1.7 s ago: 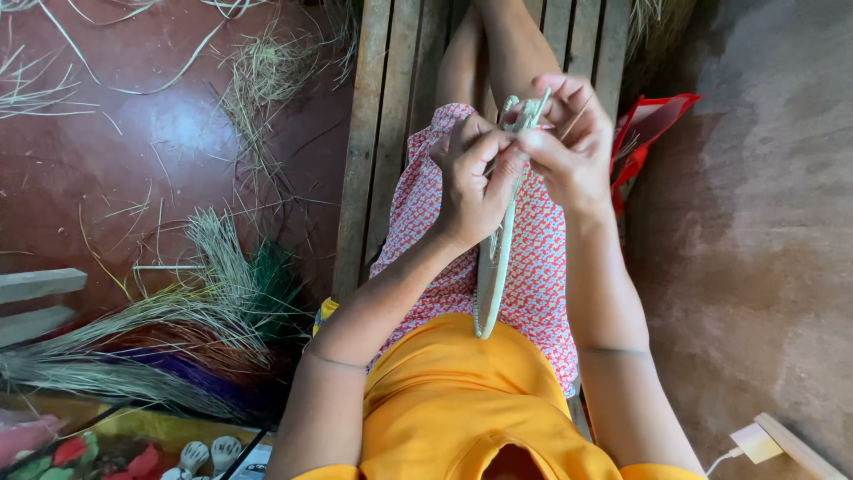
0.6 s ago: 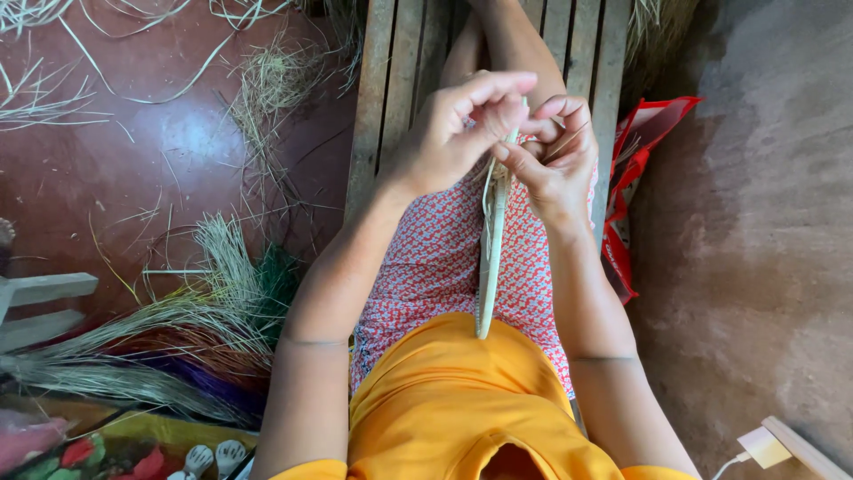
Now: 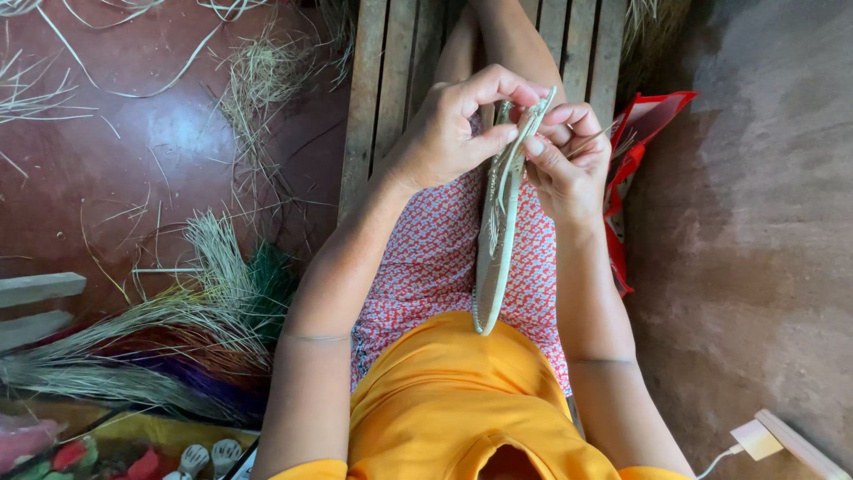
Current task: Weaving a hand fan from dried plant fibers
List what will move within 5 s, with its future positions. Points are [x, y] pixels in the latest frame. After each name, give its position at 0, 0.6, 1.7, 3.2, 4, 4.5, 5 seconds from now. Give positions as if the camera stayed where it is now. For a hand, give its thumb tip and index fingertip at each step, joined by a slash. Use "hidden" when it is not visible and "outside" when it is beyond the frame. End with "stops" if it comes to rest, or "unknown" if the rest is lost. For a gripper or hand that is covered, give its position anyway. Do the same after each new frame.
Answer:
woven hand fan: [497, 233] [504, 235] [503, 238] [496, 237] [498, 229] [498, 211] [503, 224]
thin wooden weaving stick: hidden hidden [614, 103] [579, 110] [578, 141] [673, 96] [676, 94]
left hand: [516, 130]/[532, 102] [546, 135]/[550, 136] [535, 143]/[532, 149] [518, 147]/[520, 152] [524, 127]/[526, 103] [535, 69]/[526, 57] [538, 62]/[535, 28]
right hand: [529, 141]/[549, 126] [583, 109]/[575, 81] [582, 89]/[584, 99] [527, 107]/[535, 99] [585, 116]/[582, 104] [622, 106]/[621, 123] [617, 79]/[638, 84]

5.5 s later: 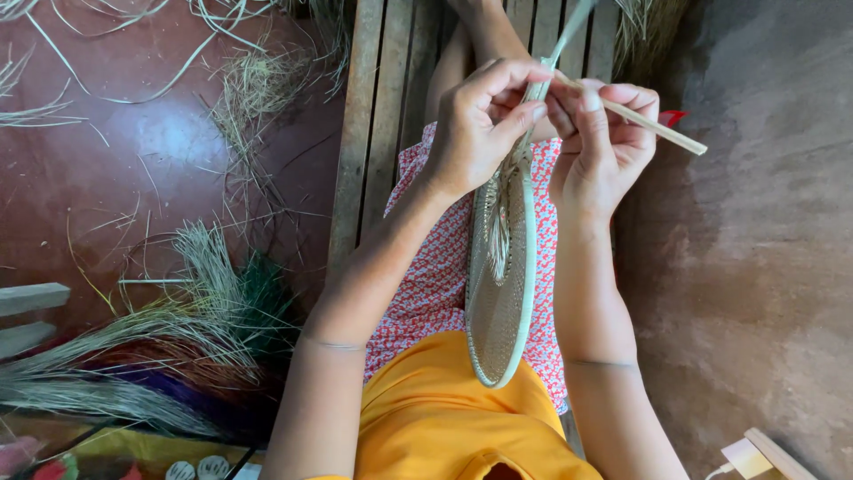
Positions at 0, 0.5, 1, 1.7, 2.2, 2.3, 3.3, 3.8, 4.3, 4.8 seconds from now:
woven hand fan: [503, 247] [506, 250] [508, 249] [501, 244] [495, 249] [498, 249] [499, 247] [490, 248] [485, 254] [483, 256]
thin wooden weaving stick: [630, 115] [648, 114] [638, 93] [621, 72] [608, 81] [611, 79] [618, 86] [587, 80] [580, 85] [575, 92]
left hand: [543, 107]/[548, 79] [550, 110]/[552, 45] [554, 107]/[526, 77] [541, 96]/[518, 66] [532, 127]/[535, 117] [533, 136]/[537, 125] [484, 1]/outside [497, 81]/[487, 77] [478, 93]/[483, 89] [480, 106]/[484, 101]
right hand: [588, 95]/[609, 99] [601, 88]/[623, 98] [594, 85]/[617, 81] [574, 65]/[590, 61] [579, 63]/[558, 72] [583, 64]/[560, 71] [586, 74]/[570, 88] [565, 73]/[545, 84] [558, 78]/[541, 93] [557, 87]/[536, 94]

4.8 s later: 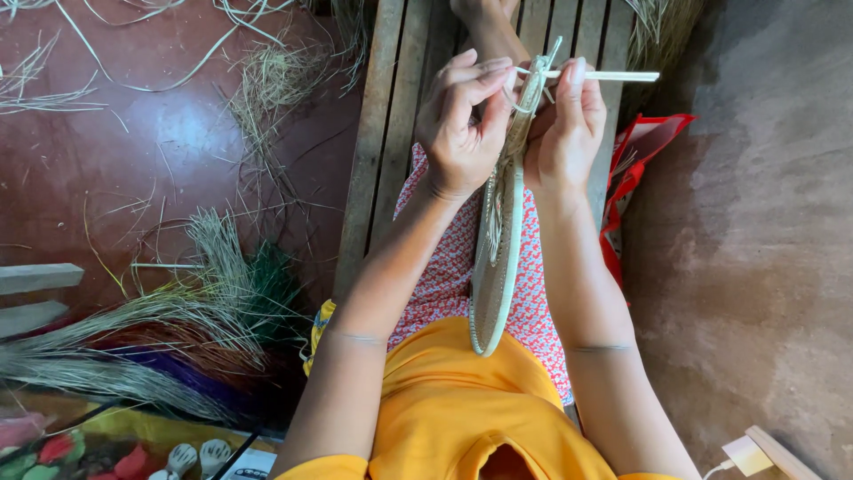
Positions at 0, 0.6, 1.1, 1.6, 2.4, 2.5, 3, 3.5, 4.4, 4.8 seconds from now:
woven hand fan: [497, 233] [498, 235] [497, 236] [492, 231] [491, 232] [491, 231] [493, 232] [477, 219] [431, 245] [435, 235]
thin wooden weaving stick: [593, 75] [595, 81] [596, 81] [593, 89] [622, 48] [636, 50] [706, 60] [747, 110] [579, 90] [580, 91]
left hand: [503, 82]/[507, 77] [511, 84]/[509, 82] [512, 83]/[513, 80] [496, 71]/[485, 67] [535, 96]/[511, 56] [537, 89]/[513, 60] [521, 79]/[515, 65] [516, 80]/[494, 60] [473, 80]/[477, 61] [479, 86]/[480, 54]
right hand: [576, 69]/[555, 76] [577, 72]/[550, 77] [576, 74]/[558, 89] [566, 81]/[554, 90] [568, 68]/[571, 75] [587, 64]/[589, 74] [644, 71]/[648, 78] [665, 119]/[677, 111] [537, 81]/[545, 79] [544, 80]/[554, 80]

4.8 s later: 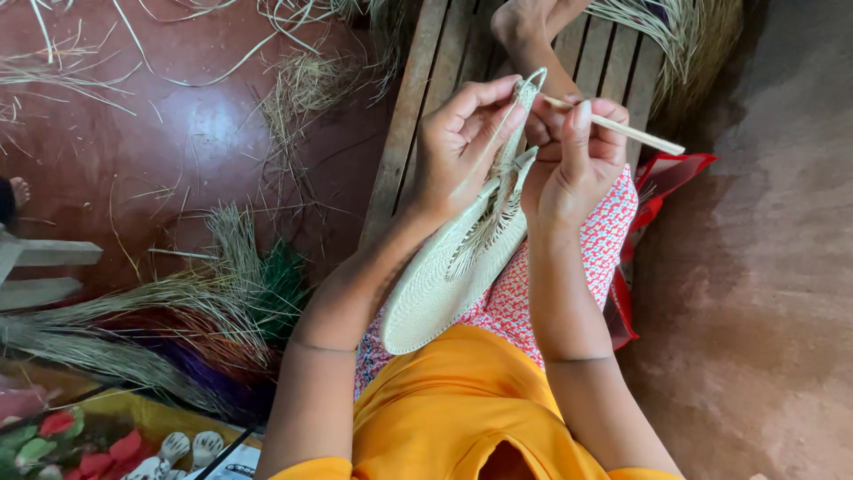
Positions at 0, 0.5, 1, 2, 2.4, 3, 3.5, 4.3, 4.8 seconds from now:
woven hand fan: [460, 251] [472, 255] [474, 258] [463, 262] [463, 260] [463, 261] [459, 262] [460, 258] [463, 229]
thin wooden weaving stick: [614, 125] [632, 125] [618, 113] [583, 107] [581, 107] [582, 112] [576, 119] [601, 87] [711, 120]
left hand: [518, 112]/[521, 83] [537, 120]/[535, 92] [539, 129]/[540, 103] [528, 134]/[513, 129] [496, 121]/[484, 126] [496, 120]/[483, 128] [503, 120]/[487, 128] [516, 135]/[498, 65] [472, 100]/[474, 64]
right hand: [580, 112]/[589, 113] [584, 113]/[600, 113] [577, 113]/[593, 109] [546, 110]/[555, 104] [550, 109]/[558, 105] [549, 113]/[556, 109] [546, 120]/[553, 115] [551, 109]/[549, 118] [650, 121]/[667, 104]

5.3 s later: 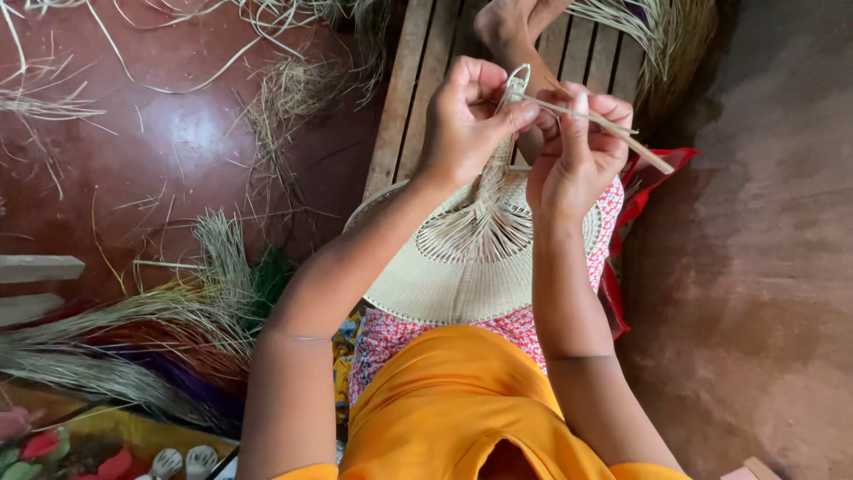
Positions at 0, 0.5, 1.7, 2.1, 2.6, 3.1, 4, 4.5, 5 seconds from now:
thin wooden weaving stick: [616, 131] [605, 115] [586, 111] [600, 121] [590, 110] [583, 114] [574, 116] [579, 117] [570, 104]
left hand: [536, 108]/[504, 83] [504, 97]/[508, 91] [513, 128]/[506, 89] [517, 117]/[512, 93] [520, 128]/[517, 106] [539, 141]/[526, 129] [491, 114]/[487, 123] [505, 111]/[499, 119] [519, 110]/[504, 110]
right hand: [580, 104]/[592, 107] [564, 100]/[579, 106] [560, 106]/[567, 105] [566, 110]/[576, 111] [560, 103]/[567, 104] [551, 110]/[560, 106] [554, 113]/[561, 110] [558, 114]/[564, 113] [543, 120]/[537, 111]

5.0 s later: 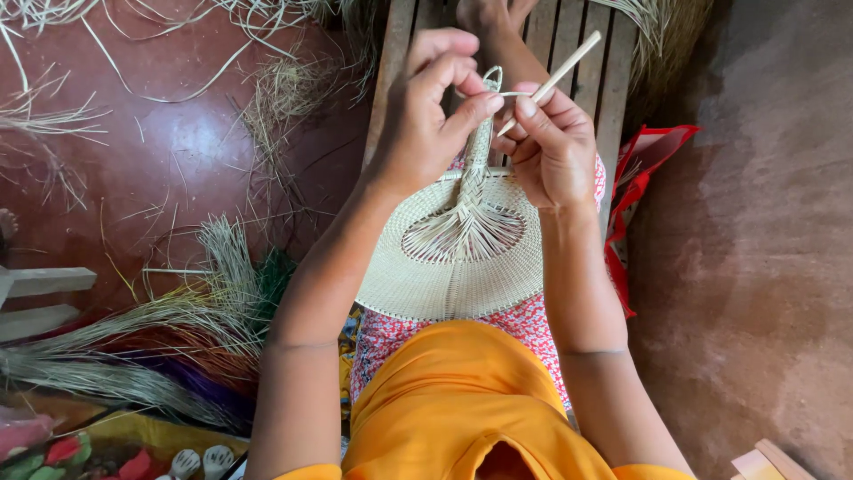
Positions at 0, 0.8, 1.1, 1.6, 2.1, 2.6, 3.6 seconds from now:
woven hand fan: [461, 233] [451, 228] [444, 228] [475, 238] [471, 242] [491, 234] [476, 229]
thin wooden weaving stick: [549, 84] [615, 48] [587, 85] [599, 112] [599, 111] [652, 141] [611, 107]
left hand: [494, 94]/[477, 95] [495, 82]/[487, 79] [504, 49]/[479, 38] [527, 135]/[552, 77] [557, 86]/[552, 83] [568, 76]/[568, 77] [559, 117]/[531, 53]
right hand: [522, 103]/[516, 94] [574, 58]/[582, 50] [549, 84]/[569, 80] [572, 117]/[585, 114] [569, 118]/[584, 114] [624, 121]/[639, 135] [581, 95]/[594, 102]

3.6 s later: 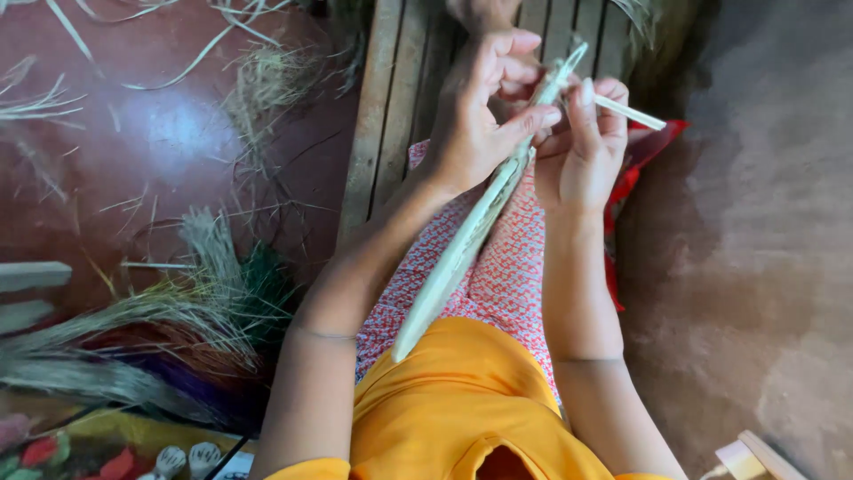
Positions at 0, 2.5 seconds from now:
left hand: [560, 114]/[534, 47] [350, 294]/[337, 293]

